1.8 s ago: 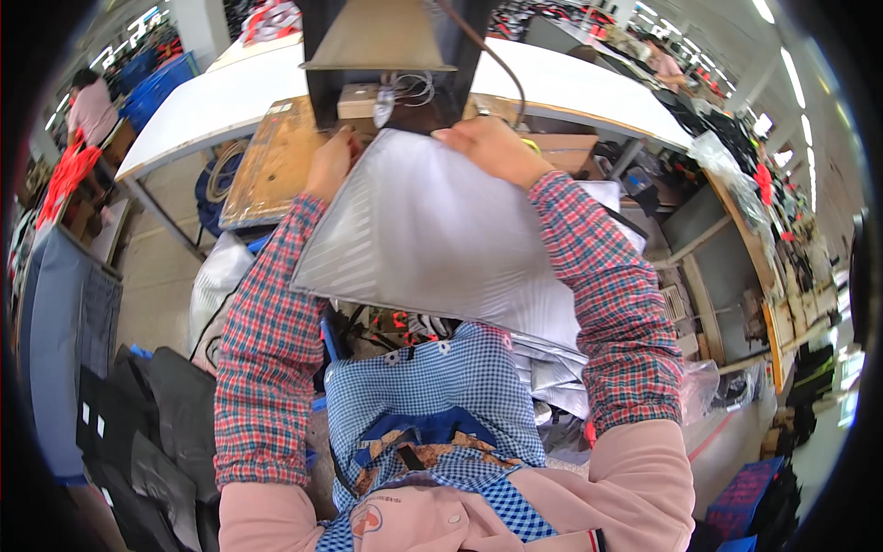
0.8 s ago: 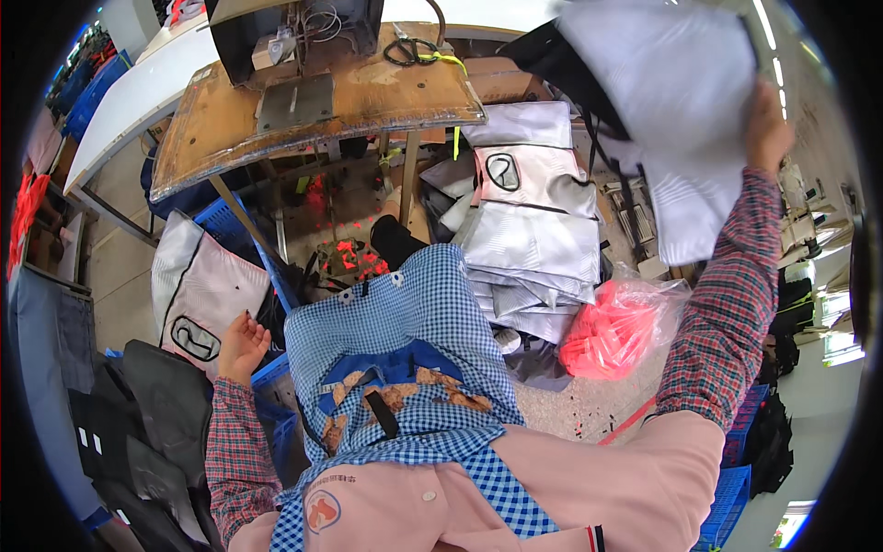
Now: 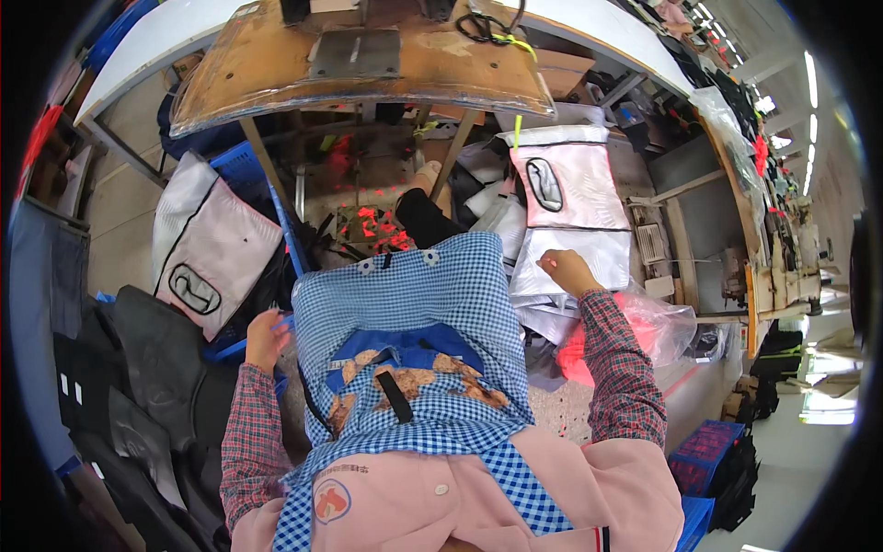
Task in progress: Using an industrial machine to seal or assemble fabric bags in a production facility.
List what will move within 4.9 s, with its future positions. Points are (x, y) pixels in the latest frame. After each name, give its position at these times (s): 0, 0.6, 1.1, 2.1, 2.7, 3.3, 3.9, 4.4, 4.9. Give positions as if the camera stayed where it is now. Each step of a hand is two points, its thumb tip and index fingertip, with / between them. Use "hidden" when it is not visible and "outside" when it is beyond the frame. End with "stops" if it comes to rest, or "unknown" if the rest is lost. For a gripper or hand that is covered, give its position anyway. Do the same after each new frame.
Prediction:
white and pink inside-out fabric bag with black trim: (570, 207) (577, 215) (566, 217) (686, 306) (715, 183) (569, 213) (575, 190) stops
white and pink inside-out fabric bag with black trim: (214, 251) (214, 251) (214, 251) (214, 251) (214, 251) (214, 251) (214, 251) (214, 253) (195, 225)
left hand: (272, 309)/(277, 311) (317, 298)/(306, 288) (320, 295)/(309, 282) (327, 290)/(317, 276) (346, 372)/(350, 353) (348, 411)/(350, 394) (271, 295)/(269, 293) (223, 319)/(231, 323) (144, 218)/(151, 223)
right hand: (543, 264)/(545, 264) (526, 234)/(530, 233) (534, 286)/(525, 288) (788, 281)/(786, 273) (820, 232)/(818, 227) (550, 314)/(550, 310) (493, 250)/(497, 240) (495, 247)/(497, 241) (489, 246)/(490, 238)

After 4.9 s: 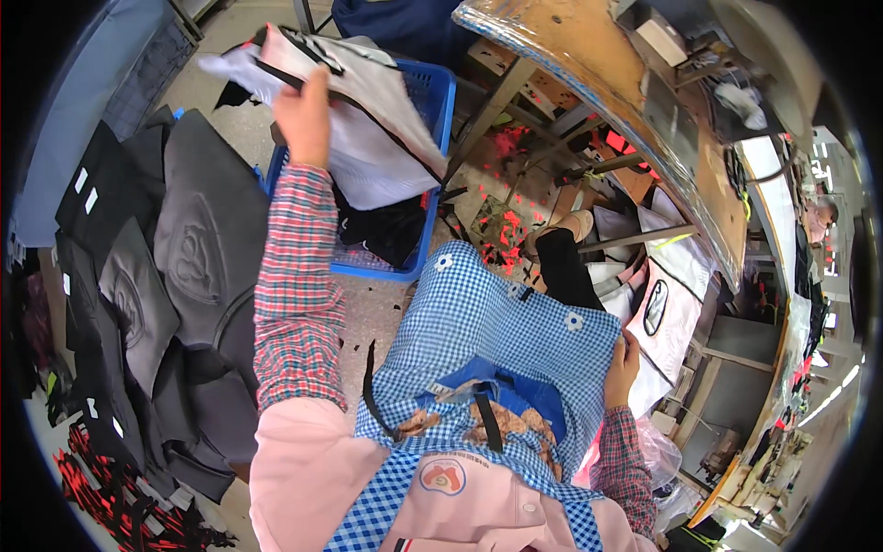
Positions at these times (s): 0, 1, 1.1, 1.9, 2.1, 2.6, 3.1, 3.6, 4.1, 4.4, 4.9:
white and pink inside-out fabric bag with black trim: (362, 117) (462, 457) (472, 462) (482, 408) (466, 338) (521, 233) (526, 190) (536, 180) (538, 176) (495, 182) (523, 345)
left hand: (321, 69)/(325, 81) (313, 506)/(297, 523) (324, 522)/(298, 528) (655, 318)/(631, 291) (675, 218)/(627, 206) (706, 132)/(664, 109) (691, 82)/(655, 63) (689, 66)/(660, 52) (685, 55)/(654, 42) (662, 38)/(620, 33) (712, 318)/(695, 225)
right hand: (623, 341)/(623, 333) (559, 374)/(561, 312) (555, 382)/(557, 316) (597, 481)/(610, 426) (726, 373)/(714, 336) (753, 189)/(737, 193) (728, 130)/(724, 143) (723, 116)/(722, 125) (738, 117)/(735, 123) (743, 217)/(759, 192) (493, 411)/(499, 399)

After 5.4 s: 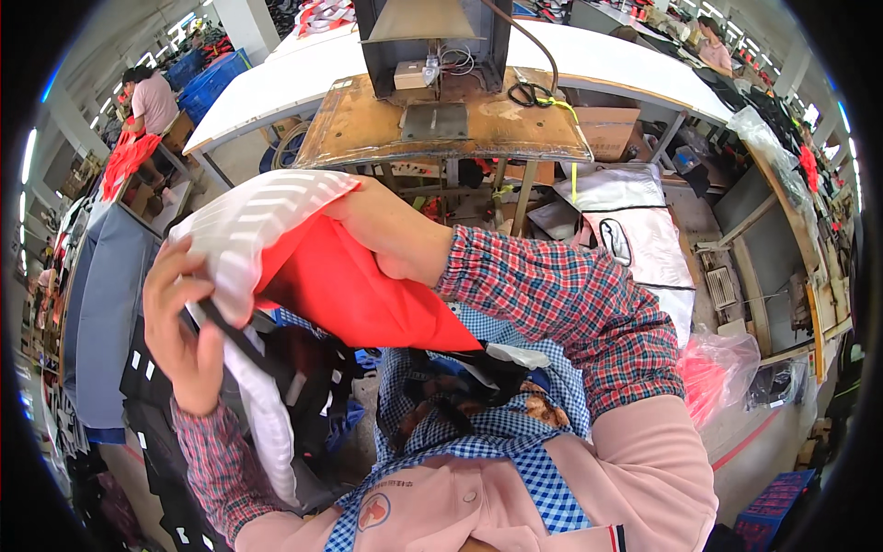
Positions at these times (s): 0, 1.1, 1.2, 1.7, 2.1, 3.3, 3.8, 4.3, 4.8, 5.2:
white and pink inside-out fabric bag with black trim: (304, 276) (404, 193) (405, 189) (411, 182) (413, 181) (574, 326) (541, 353) (525, 339) (518, 304) (517, 243)
left hand: (233, 312)/(206, 277) (411, 107)/(402, 111) (412, 104)/(404, 108) (410, 95)/(401, 100) (410, 91)/(401, 97) (474, 380)/(452, 337) (568, 462)/(564, 452) (558, 437)/(564, 433) (430, 175)/(413, 165) (420, 106)/(425, 120)
right hand: (311, 202)/(294, 200) (442, 98)/(446, 109) (442, 98)/(446, 106) (441, 86)/(443, 94) (442, 83)/(444, 92) (634, 237)/(621, 217) (638, 312)/(631, 293) (479, 315)/(484, 309) (496, 185)/(518, 189) (495, 113)/(519, 121)

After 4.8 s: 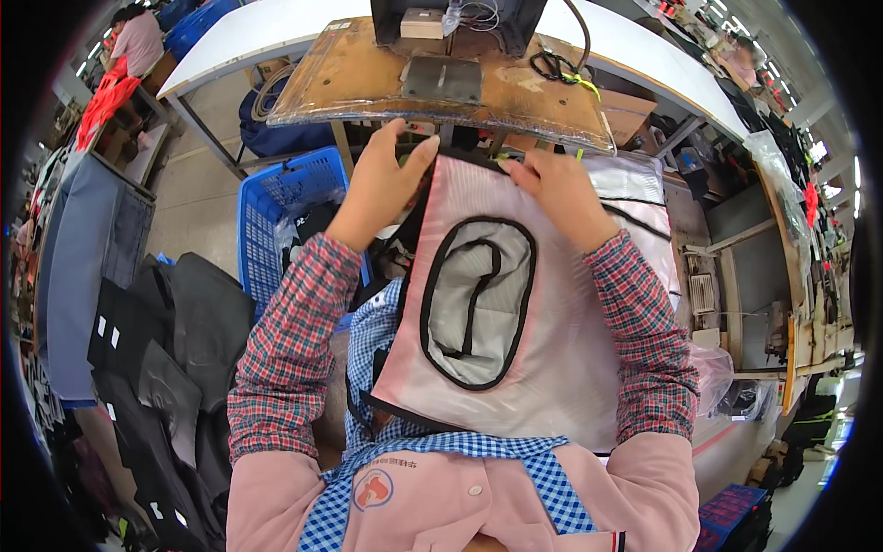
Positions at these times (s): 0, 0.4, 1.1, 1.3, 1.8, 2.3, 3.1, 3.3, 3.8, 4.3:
white and pink inside-out fabric bag with black trim: (517, 310) (524, 239) (514, 202) (511, 196) (514, 197) (523, 202) (528, 324) (531, 318) (538, 248) (510, 176)
left hand: (434, 146)/(413, 129) (431, 60)/(435, 77) (426, 36)/(430, 43) (427, 30)/(431, 39) (429, 28)/(436, 38) (366, 12)/(373, 20) (478, 359)/(506, 351) (497, 260)/(511, 258) (498, 161)/(510, 154) (444, 60)/(445, 74)
right hand: (510, 168)/(534, 176) (521, 83)/(546, 97) (502, 52)/(530, 65) (500, 49)/(528, 61) (503, 48)/(530, 61) (531, 53)/(550, 68) (502, 202)/(514, 192) (563, 246)/(559, 230) (560, 176)/(581, 182) (517, 94)/(537, 102)

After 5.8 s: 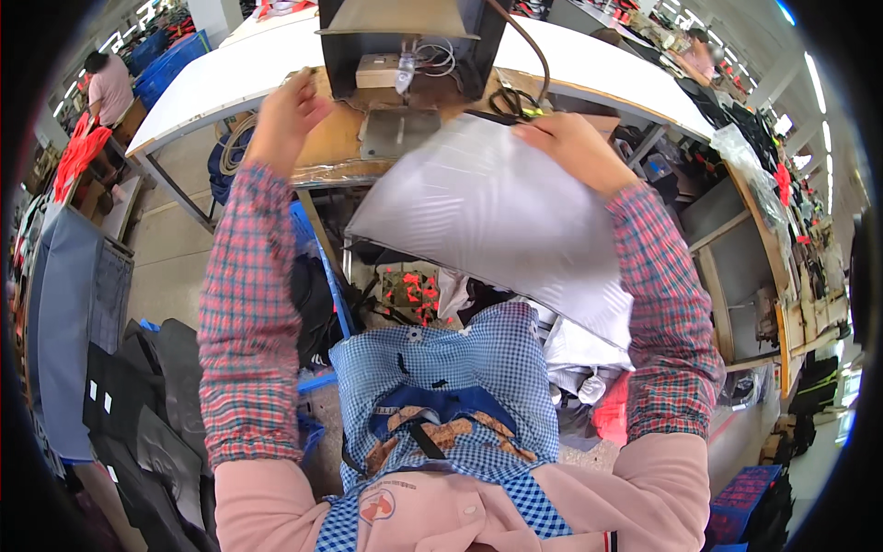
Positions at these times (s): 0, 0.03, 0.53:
white and pink inside-out fabric bag with black trim: (504, 221) (521, 225) (736, 260)
left hand: (308, 74)/(312, 82) (301, 88)/(304, 96) (260, 263)/(265, 271)
right hand: (523, 126)/(538, 130) (547, 138)/(559, 141) (824, 185)/(825, 197)

